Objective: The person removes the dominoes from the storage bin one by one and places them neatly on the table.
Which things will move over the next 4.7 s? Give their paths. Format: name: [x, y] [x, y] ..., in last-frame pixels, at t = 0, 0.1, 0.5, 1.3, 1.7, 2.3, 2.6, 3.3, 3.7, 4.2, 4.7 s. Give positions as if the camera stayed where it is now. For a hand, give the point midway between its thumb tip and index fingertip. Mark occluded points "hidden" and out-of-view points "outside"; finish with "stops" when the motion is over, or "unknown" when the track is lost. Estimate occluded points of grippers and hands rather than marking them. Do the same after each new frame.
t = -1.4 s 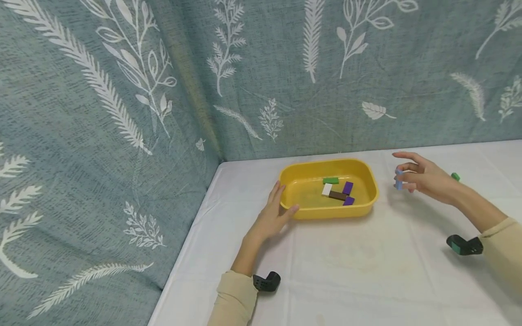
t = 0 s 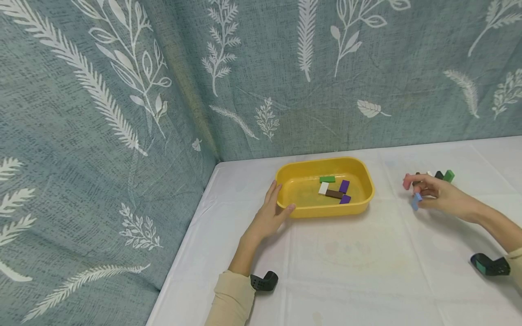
white domino: [324, 188] [324, 188] [324, 188] [324, 188] [324, 188] [324, 188] [324, 188] [309, 187] [298, 187] [288, 190] [284, 193]
right hand: [393, 192] [393, 192] [393, 191] [400, 166] [382, 152] [332, 163] [320, 167] [300, 175] [291, 176] [281, 178] [277, 181]

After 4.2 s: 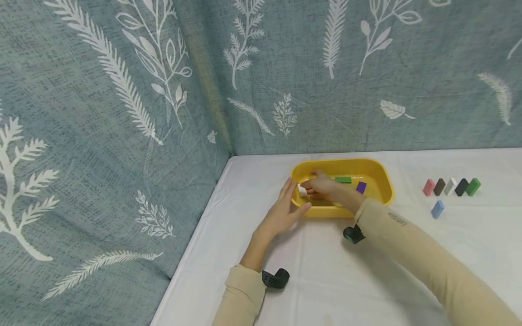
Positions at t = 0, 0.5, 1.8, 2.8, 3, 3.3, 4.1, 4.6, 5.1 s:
white domino: [302, 190] [297, 193] hidden [307, 194] [313, 188] [322, 178] [359, 166] [388, 166] [421, 171]
right hand: [295, 177] [290, 180] [287, 183] [292, 177] [298, 172] [308, 164] [343, 151] [369, 148] [398, 152]

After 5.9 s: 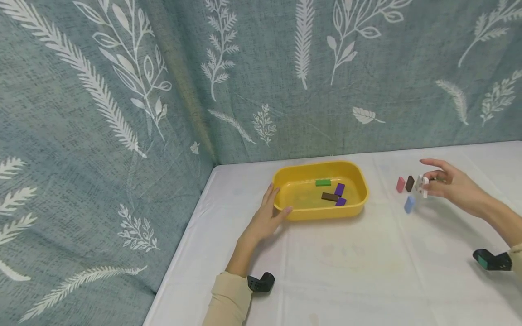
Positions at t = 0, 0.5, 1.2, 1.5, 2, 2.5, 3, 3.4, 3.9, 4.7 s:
white domino: [425, 187] [423, 200] [419, 201] stops
right hand: [404, 172] [401, 186] [397, 192] [398, 193] [411, 188] [423, 171] [378, 166] [345, 167] [324, 165] [313, 178]

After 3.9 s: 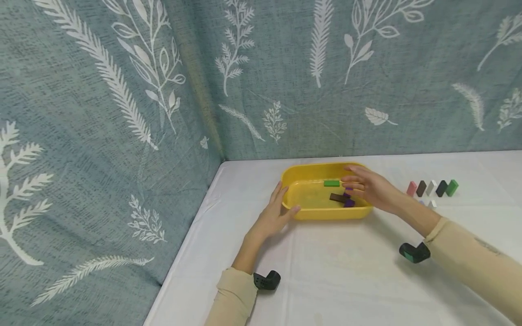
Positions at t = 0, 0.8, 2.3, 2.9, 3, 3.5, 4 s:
brown domino: [338, 197] [336, 198] [311, 203] [300, 203] [297, 203] [292, 201] [290, 201]
right hand: [335, 167] [322, 178] [299, 190] [290, 192] [288, 192] [280, 195] [278, 194]

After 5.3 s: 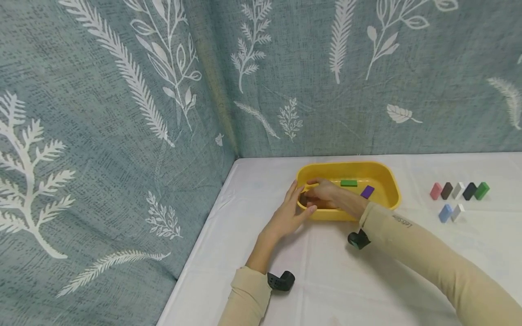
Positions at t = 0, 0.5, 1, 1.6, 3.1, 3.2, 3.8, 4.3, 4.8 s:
brown domino: [303, 198] [302, 198] [307, 197] [328, 186] [464, 175] [470, 179] [475, 204] [471, 213] [472, 213]
right hand: [294, 188] [292, 188] [297, 183] [315, 171] [444, 158] [448, 163] [452, 189] [444, 198] [445, 201]

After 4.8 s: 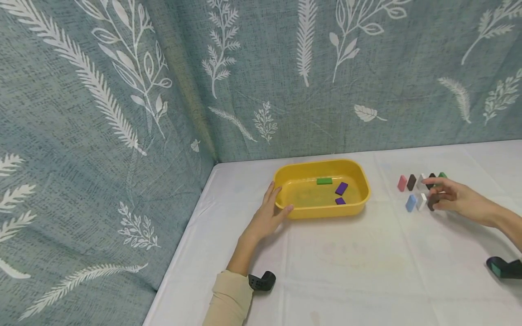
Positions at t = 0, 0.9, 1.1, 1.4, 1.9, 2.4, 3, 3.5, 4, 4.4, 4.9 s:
green domino: [325, 181] [325, 181] [325, 181] [325, 181] [325, 181] [325, 181] [321, 185] [318, 186] [304, 188] [294, 189] [285, 193]
right hand: [410, 192] [432, 161] [421, 152] [386, 148] [330, 160] [313, 169] [311, 175] [308, 175] [293, 178] [282, 179] [276, 181]

